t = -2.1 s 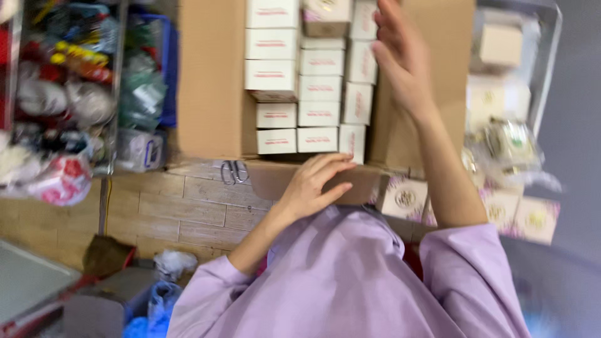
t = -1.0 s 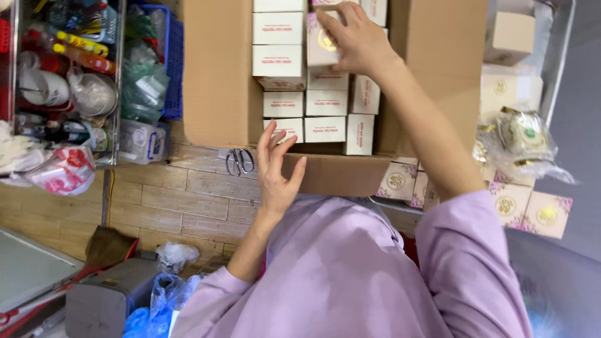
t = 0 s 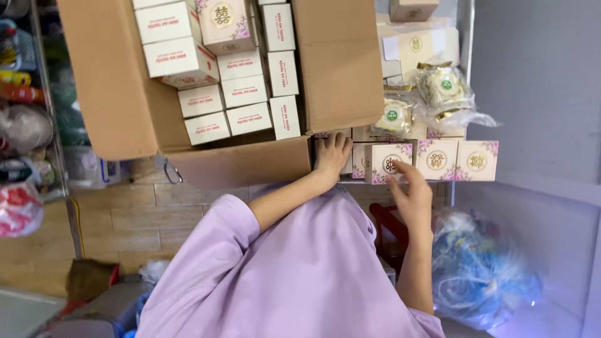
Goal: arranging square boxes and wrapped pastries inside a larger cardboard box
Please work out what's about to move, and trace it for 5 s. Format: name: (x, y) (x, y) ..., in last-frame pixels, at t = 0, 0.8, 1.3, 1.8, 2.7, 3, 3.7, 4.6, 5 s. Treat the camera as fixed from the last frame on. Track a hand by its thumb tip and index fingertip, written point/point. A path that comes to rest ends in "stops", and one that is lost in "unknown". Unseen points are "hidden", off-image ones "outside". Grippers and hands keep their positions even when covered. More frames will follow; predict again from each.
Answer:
pink floral square box: (225, 23) (225, 23) (225, 23) (224, 22) (183, 116) (170, 128) (165, 118) stops
pink floral square box: (334, 155) (211, 130) (151, 89) (157, 87) stops
pink floral square box: (390, 162) (366, 162) stops
left hand: (338, 160)/(346, 138) (258, 148)/(180, 113) (191, 125)/(160, 100) (167, 134)/(151, 123) (106, 143)/(72, 139) (132, 133)/(107, 118) (147, 149)/(130, 132) (161, 148)/(148, 133) (246, 164)/(250, 153)
right hand: (388, 176)/(396, 162) (261, 138)/(246, 99) (207, 115)/(208, 80) (201, 26)/(223, 10) (192, 131)/(155, 89) (183, 147)/(141, 109) outside outside (272, 51)/outside

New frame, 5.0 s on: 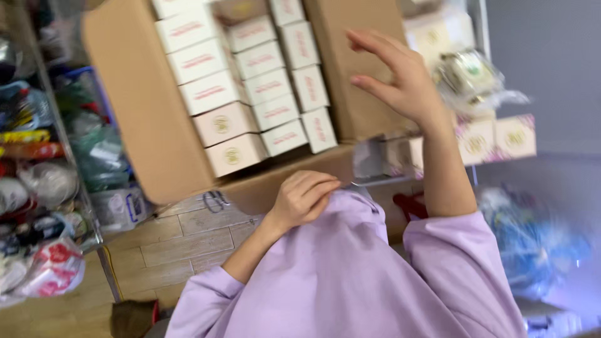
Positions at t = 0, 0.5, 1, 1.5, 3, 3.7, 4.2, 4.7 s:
pink floral square box: (420, 155) (432, 166) (499, 169) (474, 158) (185, 217) (215, 182) (224, 193) (231, 174)
pink floral square box: (476, 144) (476, 144) hidden hidden (199, 177) (232, 136) (241, 62) (242, 54)
pink floral square box: (515, 137) (515, 137) (510, 153) (512, 165) (240, 43) (224, 26) stops
left hand: (330, 193)/(336, 183) (420, 195)/(432, 154) (484, 198)/(510, 154) (482, 168)/(434, 144) (142, 233)/(154, 184) (168, 188)/(195, 149) (174, 192)/(207, 165) (196, 190)/(194, 156)
right hand: (354, 85)/(355, 38) (509, 172)/(539, 170) (513, 156)/(509, 149) (536, 160)/(518, 147) (260, 52)/(243, 16) (241, 159)/(229, 98) (259, 82)/(232, 44) (239, 191)/(217, 133)

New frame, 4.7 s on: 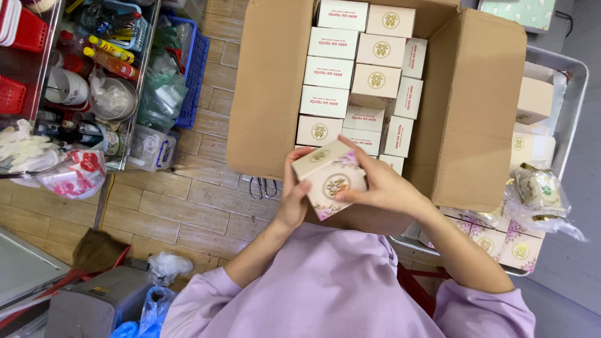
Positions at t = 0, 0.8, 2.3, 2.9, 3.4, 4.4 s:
pink floral square box: (331, 178) (369, 103) stops
pink floral square box: (441, 233) (441, 233) (489, 258) (382, 135) (361, 133) (361, 133)
pink floral square box: (485, 242) (485, 242) (485, 242) (485, 242) (486, 241) (483, 258)
left hand: (307, 181)/(307, 148) (333, 177)/(334, 155) (475, 283)/(489, 223) (365, 146)/(400, 103) (464, 255)/(452, 225) (459, 277)/(490, 234)
right hand: (342, 199)/(342, 140) (383, 142)/(406, 104) (474, 245)/(505, 233) (453, 252)/(475, 232) (477, 247)/(506, 233) (478, 279)/(491, 235)

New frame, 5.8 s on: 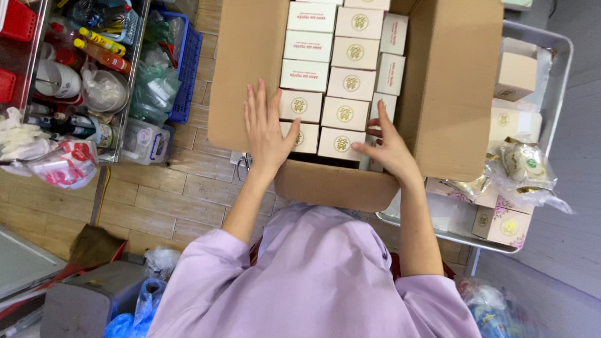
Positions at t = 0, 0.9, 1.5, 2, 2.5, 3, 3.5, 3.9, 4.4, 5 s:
pink floral square box: (504, 226) (509, 200) (536, 83) (395, 23) (403, 11) stops
pink floral square box: hidden hidden hidden hidden hidden (505, 189) (510, 187) outside (389, 49) (399, 45)
left hand: (301, 122)/(280, 90) (370, 125)/(364, 105) (363, 122)/(352, 84) (363, 125)/(351, 86) (359, 125)/(349, 87) (373, 125)/(377, 91) (407, 145)/(416, 119) (405, 147)/(409, 126) (397, 149)/(396, 128) (404, 152)/(407, 133)
right hand: (352, 147)/(382, 100) (497, 201)/(543, 196) (519, 121)/(567, 86) (394, 21)/outside (547, 142)/(569, 135) (511, 192)/(532, 193) (531, 190)/(548, 192) outside (378, 33)/(397, 15) (464, 188)/(517, 179)

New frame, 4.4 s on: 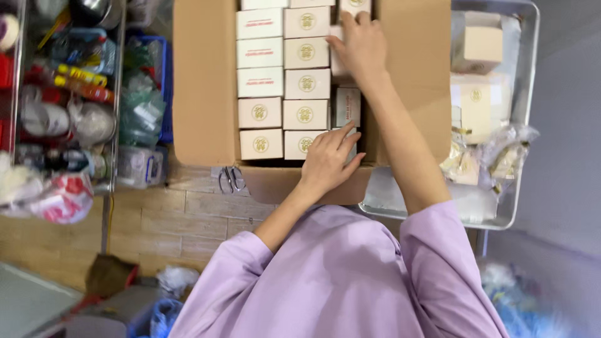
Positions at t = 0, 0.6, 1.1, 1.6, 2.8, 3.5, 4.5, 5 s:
pink floral square box: (465, 169) (465, 169) (465, 156) (472, 156) (361, 92) stops
pink floral square box: hidden (423, 171) (423, 171) (423, 171) (423, 171) (444, 147) (548, 146) (389, 151)
left hand: (359, 155)/(355, 133) (368, 156)/(368, 137) (368, 155)/(364, 136) (365, 160)/(366, 143) (299, 121)/(296, 105) (415, 147)/(424, 129) (412, 189)/(412, 145) (338, 143)/(346, 132)
right hand: (328, 39)/(344, 19) (447, 180)/(498, 165) (438, 173)/(492, 166) (443, 174)/(489, 159) (441, 57)/(468, 22) (439, 162)/(434, 131) (518, 177)/(587, 133) (400, 179)/(389, 117)

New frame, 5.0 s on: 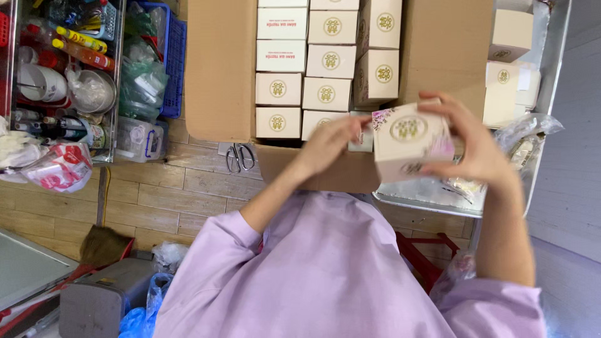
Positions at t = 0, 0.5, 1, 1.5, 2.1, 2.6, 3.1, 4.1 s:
pink floral square box: (411, 142) (371, 121) (363, 132) (363, 132) (363, 132) (363, 132) (363, 132) hidden
pink floral square box: hidden hidden hidden hidden (532, 163) (407, 48) (416, 130) (375, 139)
left hand: (356, 129)/(364, 119) (345, 91)/(368, 75) (373, 133)/(388, 101) (361, 126)/(366, 99) (342, 102)/(333, 63) (334, 94)/(328, 68) (346, 33)/outside outside
right hand: (421, 172)/(417, 106) (382, 152)/(363, 95) (486, 127)/(496, 113) (389, 145)/(401, 130) (527, 177)/(562, 163) (410, 71)/(453, 20) (422, 153)/(444, 115) (388, 158)/(413, 119)

